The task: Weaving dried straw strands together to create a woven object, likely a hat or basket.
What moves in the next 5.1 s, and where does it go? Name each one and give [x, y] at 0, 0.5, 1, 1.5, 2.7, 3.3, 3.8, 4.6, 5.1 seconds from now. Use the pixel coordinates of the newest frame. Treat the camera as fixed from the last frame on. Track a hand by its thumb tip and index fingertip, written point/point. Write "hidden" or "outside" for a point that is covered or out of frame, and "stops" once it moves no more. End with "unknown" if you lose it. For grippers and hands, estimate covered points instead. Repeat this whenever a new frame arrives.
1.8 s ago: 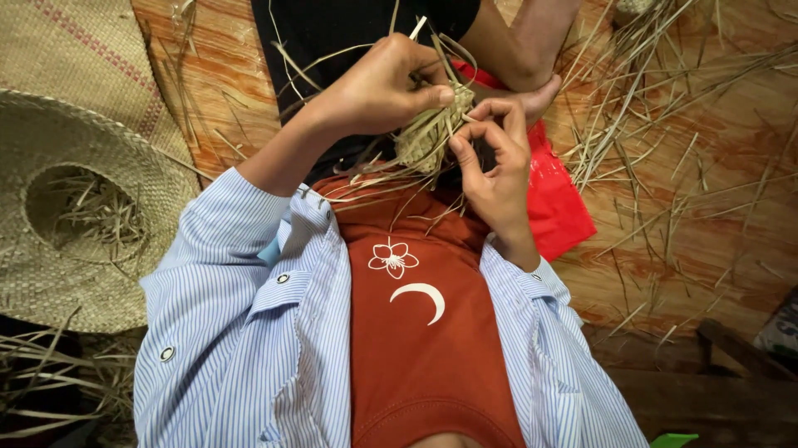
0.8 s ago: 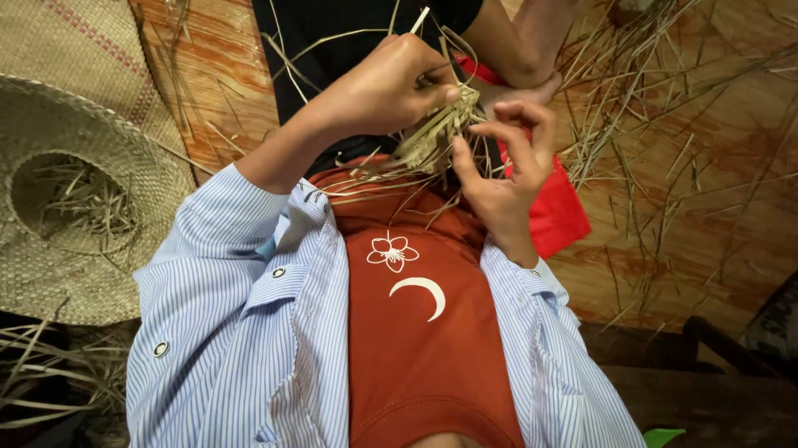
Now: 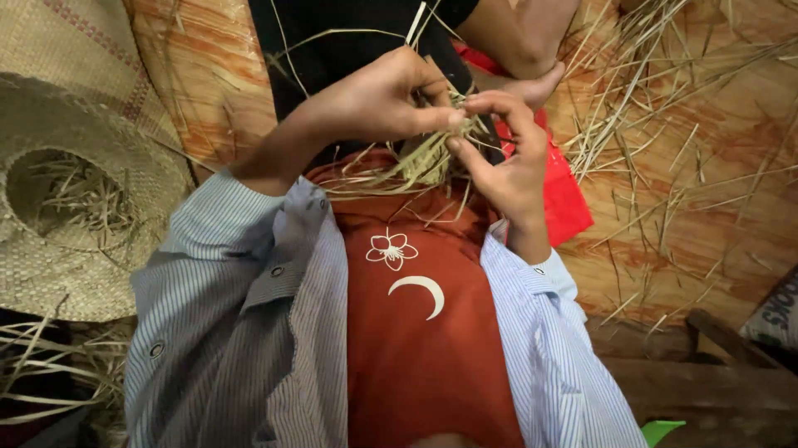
small woven straw piece with loose strands: [439, 143] [429, 142] [433, 148] [434, 151] [428, 151] [452, 126] [483, 6] [461, 10] [459, 20]
small pink-handled knife: [419, 68] [374, 87] [333, 103] [331, 105] hidden [339, 94] [307, 48] [346, 77] [363, 90]
left hand: [451, 124]/[441, 126] [429, 119]/[432, 120] [428, 123]/[419, 117] [424, 121]/[412, 129] [425, 133]/[428, 139] [447, 115]/[443, 103] [459, 51]/[447, 39] [433, 41]/[430, 46] [470, 74]/[459, 76]
right hand: [449, 143]/[471, 105] [443, 138]/[459, 129] [448, 145]/[454, 147] [446, 161]/[454, 163] [440, 150]/[443, 128] [455, 128]/[467, 98] [507, 32]/[517, 4] [482, 40]/[501, 14] [497, 43]/[520, 3]

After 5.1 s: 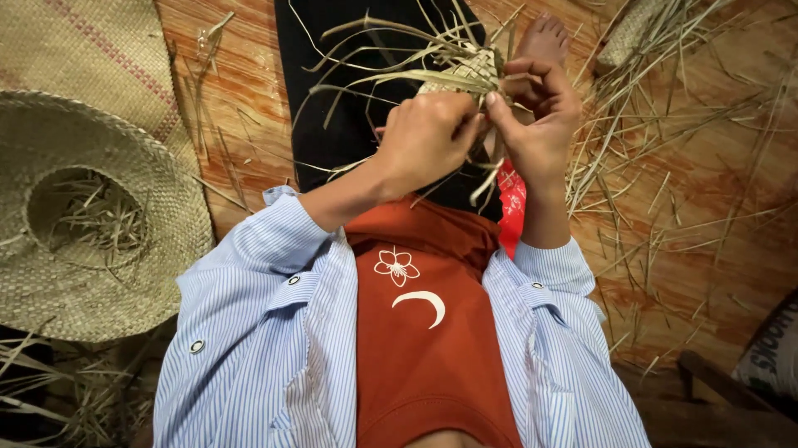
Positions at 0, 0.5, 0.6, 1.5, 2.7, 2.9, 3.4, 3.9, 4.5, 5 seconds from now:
small woven straw piece with loose strands: [461, 80] [467, 85] [471, 83] [469, 82] [465, 104] [466, 100] [474, 71] [486, 66] [477, 68] [472, 69]
small pink-handled knife: [380, 132] [376, 135] [375, 136] [364, 125] hidden hidden [342, 141] [378, 127] [423, 109] [419, 117]
left hand: [470, 121]/[461, 122] [485, 150]/[474, 153] [471, 131]/[465, 129] [459, 117]/[448, 110] [465, 79]/[479, 78] [478, 73]/[487, 56] [462, 145]/[430, 153] [478, 90]/[457, 97] [436, 17]/[449, 47] [440, 19]/[444, 52]
right hand: [492, 98]/[510, 68] [491, 106]/[507, 73] [493, 108]/[511, 73] [488, 104]/[507, 79] [491, 99]/[484, 99] [494, 88]/[493, 82] [508, 77]/[507, 68] [516, 64]/[512, 60] [493, 75]/[497, 62] [492, 73]/[491, 69]

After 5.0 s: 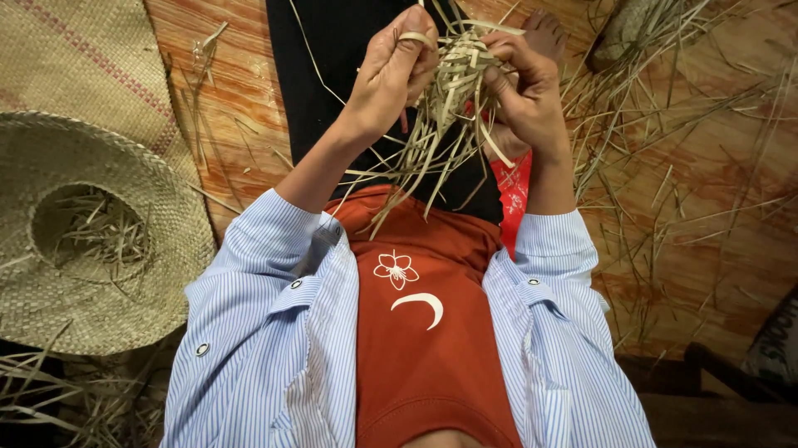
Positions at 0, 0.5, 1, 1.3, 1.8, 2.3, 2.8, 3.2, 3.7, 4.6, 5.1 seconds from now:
small woven straw piece with loose strands: [456, 70] [454, 83] [465, 87] [470, 80] [465, 86] [464, 86] [492, 89] [472, 72] [472, 80] stops
small pink-handled knife: [404, 121] [395, 126] [368, 116] [354, 111] [332, 103] [335, 81] [349, 84] [359, 86] [360, 77] [363, 83] [362, 85]
left hand: [417, 23]/[425, 55] [419, 39]/[418, 71] [455, 91]/[459, 78] [463, 102]/[443, 105] [440, 86]/[436, 80] [419, 74]/[440, 72] [471, 104]/[462, 99] [451, 76]/[443, 79] [447, 74]/[438, 80] [457, 85]/[454, 82] [452, 73]/[448, 68]
right hand: [480, 73]/[478, 68] [483, 85]/[483, 76] [490, 97]/[489, 84] [485, 99]/[485, 88] [484, 102]/[488, 89] [482, 113]/[485, 96] [512, 119]/[516, 102] [483, 97]/[493, 64] [484, 99]/[486, 77] [479, 98]/[485, 73] [485, 99]/[483, 70]

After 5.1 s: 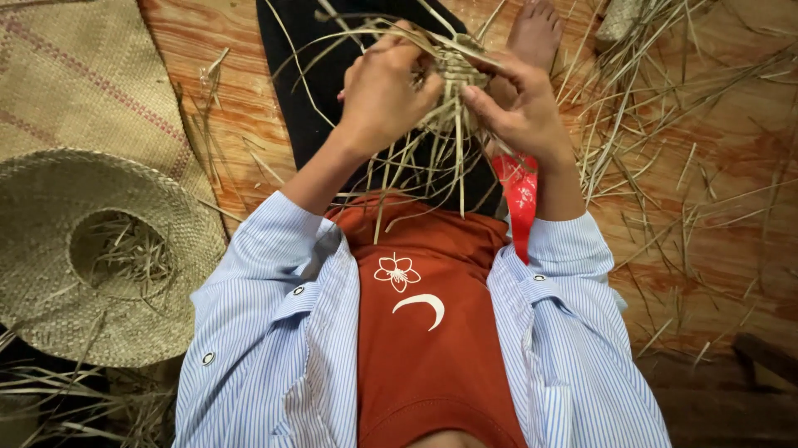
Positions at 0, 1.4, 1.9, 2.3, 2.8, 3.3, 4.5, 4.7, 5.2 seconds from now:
small woven straw piece with loose strands: [451, 77] [442, 65] [438, 63] [439, 62] [436, 65] [432, 64] [430, 60] [426, 57] [423, 61]
small pink-handled knife: [342, 96] hidden [375, 136] hidden hidden hidden hidden hidden hidden
left hand: [428, 73]/[424, 68] [418, 96]/[418, 91] [415, 69]/[416, 84] [430, 97]/[425, 72] [419, 80]/[417, 74] [415, 71]/[407, 72] [420, 71]/[406, 72] [411, 59]/[399, 66] [422, 93]/[409, 80]
right hand: [462, 94]/[457, 66] [475, 80]/[461, 69] [478, 75]/[467, 48] [475, 73]/[467, 57] [467, 82]/[456, 69] [442, 92]/[451, 79] [443, 84]/[450, 74] [443, 88]/[446, 63] [443, 83]/[447, 58]

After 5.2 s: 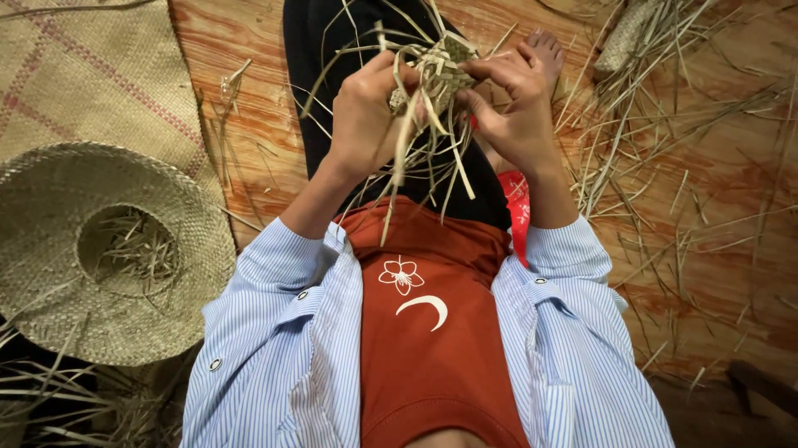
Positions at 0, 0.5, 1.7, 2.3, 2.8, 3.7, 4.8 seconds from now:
small woven straw piece with loose strands: [436, 75] [432, 75] [438, 92] [439, 91] [441, 83] [437, 83] [427, 78]
left hand: [435, 103]/[423, 91] [427, 84]/[408, 83] [429, 68]/[431, 70] [418, 99]/[427, 71] [419, 85]/[415, 66] [416, 96]/[414, 84] [402, 76]/[406, 64]
right hand: [453, 97]/[459, 74] [449, 101]/[452, 62] [459, 87]/[467, 83] [458, 89]/[464, 91] [449, 99]/[458, 89] [449, 102]/[459, 94] [453, 92]/[453, 80]

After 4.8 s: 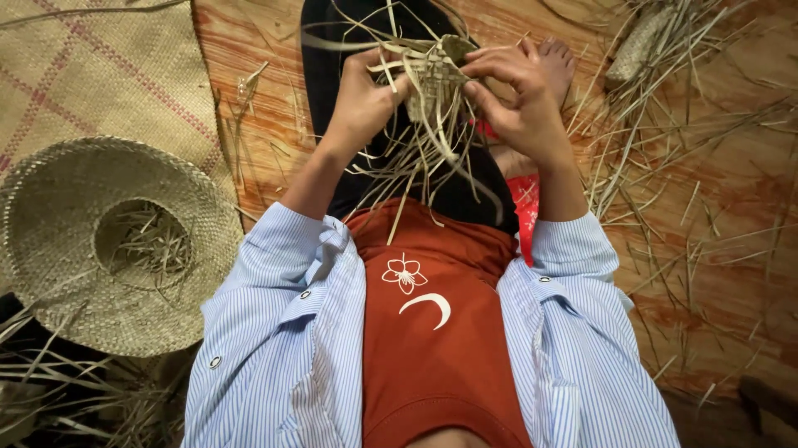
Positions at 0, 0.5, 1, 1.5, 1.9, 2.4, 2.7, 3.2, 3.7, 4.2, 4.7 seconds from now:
left hand: [411, 78]/[416, 66] [440, 109]/[434, 104] [426, 91]/[426, 78] [441, 108]/[426, 109] [440, 95]/[431, 98] [459, 104]/[442, 70] [451, 104]/[454, 92] [446, 97]/[436, 83] [439, 88]/[431, 77] [441, 83]/[434, 74] [424, 62]/[429, 64]
right hand: [462, 94]/[461, 82] [464, 76]/[467, 80] [479, 68]/[477, 79] [464, 75]/[462, 66] [485, 71]/[474, 46] [465, 90]/[470, 85] [468, 95]/[475, 69] [460, 97]/[471, 51] [463, 96]/[467, 66] [470, 82]/[465, 75] [476, 79]/[475, 64]

